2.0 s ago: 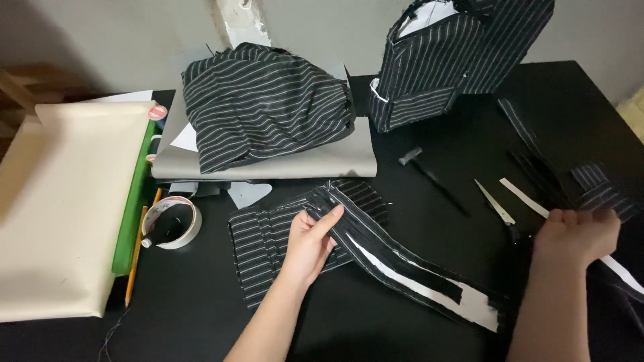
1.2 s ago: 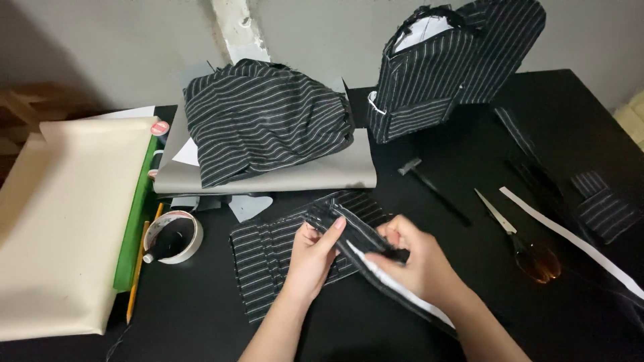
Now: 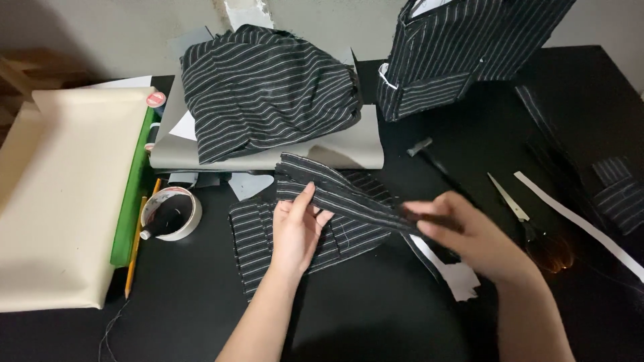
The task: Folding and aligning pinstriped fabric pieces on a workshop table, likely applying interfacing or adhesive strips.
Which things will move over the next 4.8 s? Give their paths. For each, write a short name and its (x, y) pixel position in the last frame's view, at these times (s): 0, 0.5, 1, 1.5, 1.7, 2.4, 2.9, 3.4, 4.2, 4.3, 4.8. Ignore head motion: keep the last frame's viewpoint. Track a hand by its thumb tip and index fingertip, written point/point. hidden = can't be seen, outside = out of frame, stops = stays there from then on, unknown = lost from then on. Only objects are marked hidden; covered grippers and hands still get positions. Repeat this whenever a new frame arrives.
long pinstriped fabric strip with zipper and white backing: (382, 214) (366, 233) (394, 225) (415, 260) (412, 260) (410, 254) (404, 249) (402, 245) (435, 255) (438, 253) (436, 250)
left hand: (312, 187)/(297, 222) (299, 180)/(294, 206) (316, 194)/(318, 198) (369, 216)/(368, 223) (369, 214)/(367, 215) (353, 212)/(351, 212) (356, 209)/(353, 211) (358, 207)/(353, 224) (338, 234)/(369, 215) (334, 240)/(370, 218) (340, 222)/(363, 211)
right hand: (423, 228)/(427, 226) (400, 259)/(413, 249) (429, 248)/(440, 219) (388, 221)/(412, 222) (395, 216)/(419, 219) (452, 199)/(438, 214) (396, 217)/(395, 213) (376, 235)/(375, 243) (379, 237)/(372, 219) (382, 241)/(376, 214) (376, 235)/(369, 228)

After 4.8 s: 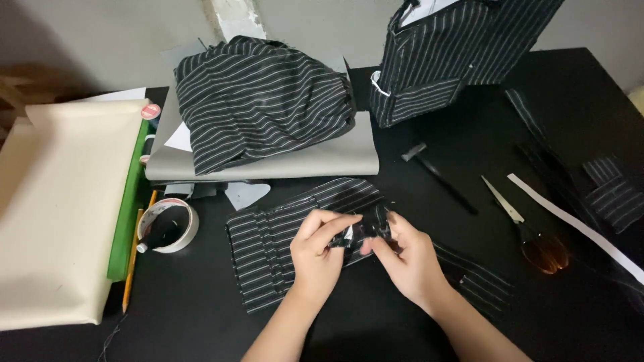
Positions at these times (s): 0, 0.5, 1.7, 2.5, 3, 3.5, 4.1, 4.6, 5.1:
long pinstriped fabric strip with zipper and white backing: (431, 253) (435, 254) (380, 231) (386, 274) (384, 273) (384, 279) (387, 274) (380, 275) (375, 275)
left hand: (336, 228)/(357, 217) (347, 230)/(367, 228) (307, 197)/(304, 199) (350, 218)/(338, 215) (377, 232)/(365, 234) (375, 237)/(364, 235) (347, 217)/(350, 208) (348, 213)/(316, 232) (345, 212)/(320, 231)
right hand: (371, 240)/(365, 234) (369, 247)/(371, 236) (393, 223)/(404, 243) (380, 223)/(375, 219) (386, 221)/(377, 218) (378, 229)/(374, 221) (502, 181)/(500, 185) (593, 191)/(594, 191) (589, 187)/(584, 183)

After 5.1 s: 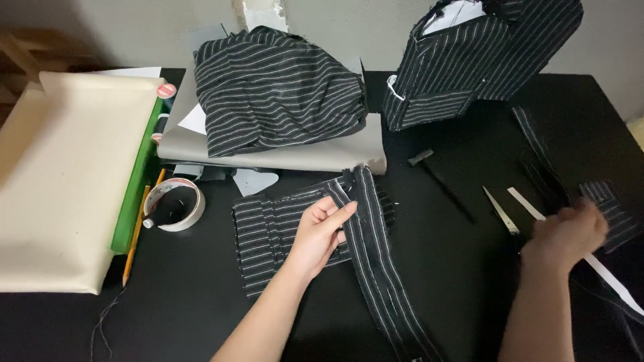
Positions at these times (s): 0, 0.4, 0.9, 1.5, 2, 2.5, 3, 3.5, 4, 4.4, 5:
long pinstriped fabric strip with zipper and white backing: (378, 269) (383, 281) (394, 287) (380, 264) (345, 268) (343, 271) (348, 264) (389, 225) (445, 254) (444, 263) (442, 266)
left hand: (355, 207)/(329, 223) (374, 225)/(377, 210) (389, 251)/(394, 232) (400, 273)/(408, 235) (378, 218)/(379, 194) (377, 223)/(377, 210) (352, 202)/(346, 193) (336, 189)/(321, 182) (377, 219)/(368, 206) (374, 218)/(368, 209) (371, 216)/(366, 206)
right hand: (586, 206)/(582, 201) (396, 219)/(403, 209) (381, 238)/(390, 216) (432, 192)/(472, 205) (397, 202)/(421, 205) (401, 207)/(433, 211) (376, 224)/(395, 216) (412, 240)/(421, 218) (393, 220)/(419, 221) (392, 219)/(412, 222) (392, 222)/(409, 222)

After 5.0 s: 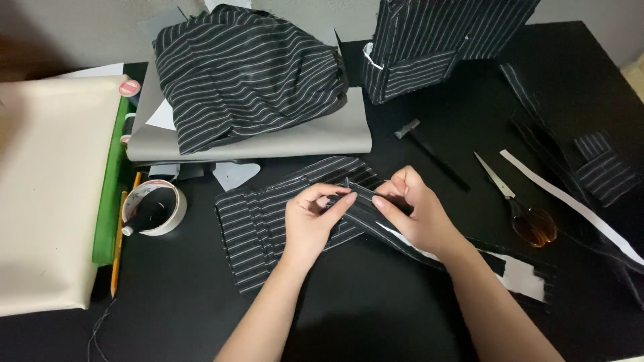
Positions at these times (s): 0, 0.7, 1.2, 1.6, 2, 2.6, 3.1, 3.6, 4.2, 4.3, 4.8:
long pinstriped fabric strip with zipper and white backing: (433, 241) (426, 233) (419, 221) (419, 220) (419, 220) (428, 226) (427, 230) (425, 233) (420, 232) stops
left hand: (355, 197)/(349, 188) (358, 199)/(351, 201) (348, 186)/(345, 193) (346, 187)/(344, 188) (351, 193)/(342, 194) (359, 198)/(341, 185) (356, 202)/(339, 190) (352, 199)/(333, 189) (362, 205)/(352, 177) (365, 204)/(361, 191) (358, 196)/(347, 211)
right hand: (379, 201)/(396, 199) (388, 190)/(412, 193) (415, 181)/(398, 176) (386, 196)/(379, 197) (380, 203)/(378, 200) (379, 193)/(374, 190) (382, 195)/(375, 192) (382, 199)/(375, 196) (378, 211)/(374, 204) (378, 211)/(375, 204) (387, 196)/(385, 191)

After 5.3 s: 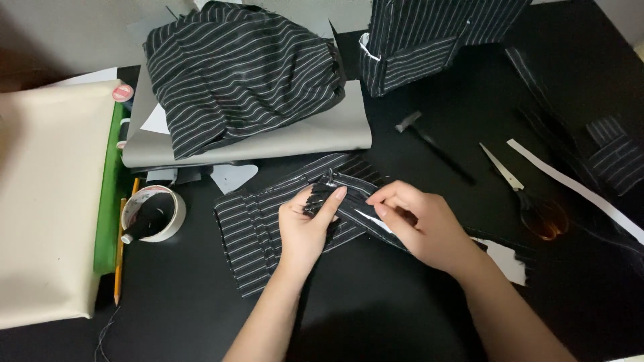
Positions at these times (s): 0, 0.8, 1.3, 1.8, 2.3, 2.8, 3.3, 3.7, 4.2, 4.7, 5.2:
long pinstriped fabric strip with zipper and white backing: (413, 227) (423, 228) (413, 198) (419, 191) (429, 198) (372, 187) (365, 190) (386, 242) (387, 249) (389, 240) (390, 248)
left hand: (348, 190)/(340, 213) (357, 202)/(353, 193) (347, 211)/(361, 204) (346, 217)/(363, 209) (347, 213)/(364, 202) (290, 174)/(289, 180) (309, 176)/(304, 177) (357, 196)/(348, 193) (365, 207)/(355, 213) (338, 195)/(343, 195) (341, 197)/(343, 192)
right hand: (380, 209)/(372, 207) (377, 214)/(370, 215) (374, 220)/(369, 218) (377, 222)/(373, 211) (366, 210)/(363, 213) (362, 253)/(367, 260) (402, 185)/(408, 155) (369, 200)/(371, 194) (385, 189)/(389, 186) (498, 143)/(490, 137) (568, 140)/(551, 144)

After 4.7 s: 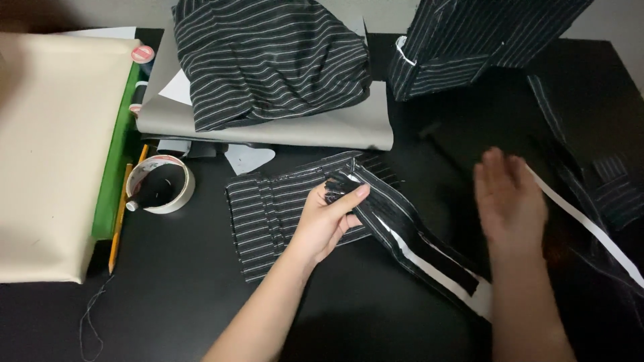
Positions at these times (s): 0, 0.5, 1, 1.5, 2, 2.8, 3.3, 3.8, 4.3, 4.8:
long pinstriped fabric strip with zipper and white backing: (411, 241) (410, 249) (406, 250) (407, 251) (408, 250) (399, 248) (418, 234) (415, 223) (381, 210) (362, 216)
left hand: (365, 191)/(369, 191) (367, 193)/(369, 188) (380, 198)/(379, 191) (380, 200)/(381, 192) (381, 202)/(382, 194) (393, 210)/(358, 171) (399, 219)/(394, 198) (390, 211)/(391, 199) (335, 184)/(342, 179) (333, 176)/(340, 169)
right hand: (521, 163)/(513, 157) (588, 170)/(568, 172) (399, 214)/(412, 219) (401, 197)/(426, 202) (400, 194)/(426, 202) (387, 233)/(398, 217) (406, 200)/(455, 194) (405, 203)/(453, 196) (416, 209)/(437, 213) (420, 272)/(446, 265)

